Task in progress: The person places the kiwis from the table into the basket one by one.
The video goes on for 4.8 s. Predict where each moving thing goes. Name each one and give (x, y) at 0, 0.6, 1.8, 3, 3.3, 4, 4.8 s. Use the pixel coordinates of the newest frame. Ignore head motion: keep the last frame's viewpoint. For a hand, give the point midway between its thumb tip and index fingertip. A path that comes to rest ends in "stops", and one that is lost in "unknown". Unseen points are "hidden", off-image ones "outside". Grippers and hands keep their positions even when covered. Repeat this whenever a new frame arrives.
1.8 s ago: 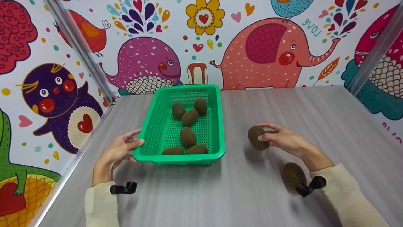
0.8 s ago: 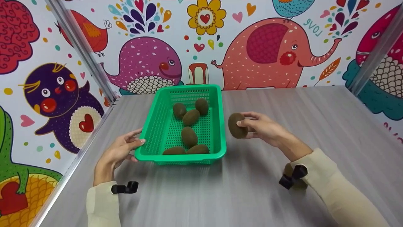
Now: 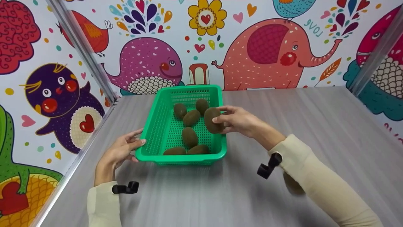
brown kiwi: (213, 120) (196, 121) (181, 134) (173, 138) stops
right hand: (213, 118) (196, 117) (177, 128) (187, 129) (195, 124) (226, 122) (262, 131)

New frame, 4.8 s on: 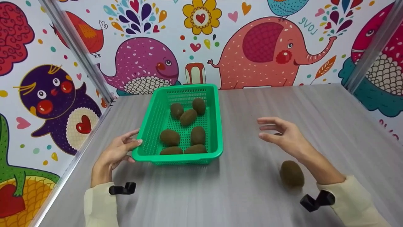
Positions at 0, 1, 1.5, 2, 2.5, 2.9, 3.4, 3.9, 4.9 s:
brown kiwi: (292, 175) (292, 175) (292, 175) (288, 174) (282, 165) (279, 152) (272, 148) (258, 136) (235, 124)
right hand: (257, 129) (281, 150) (285, 162) (281, 169) (278, 162) (276, 149) (270, 144) (258, 134) (236, 120)

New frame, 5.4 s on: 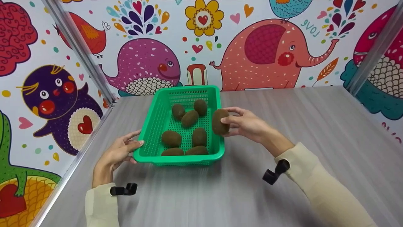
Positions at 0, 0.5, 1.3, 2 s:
brown kiwi: (220, 122) (205, 119) (191, 123) (189, 127)
right hand: (221, 118) (205, 115) (191, 120) (188, 123)

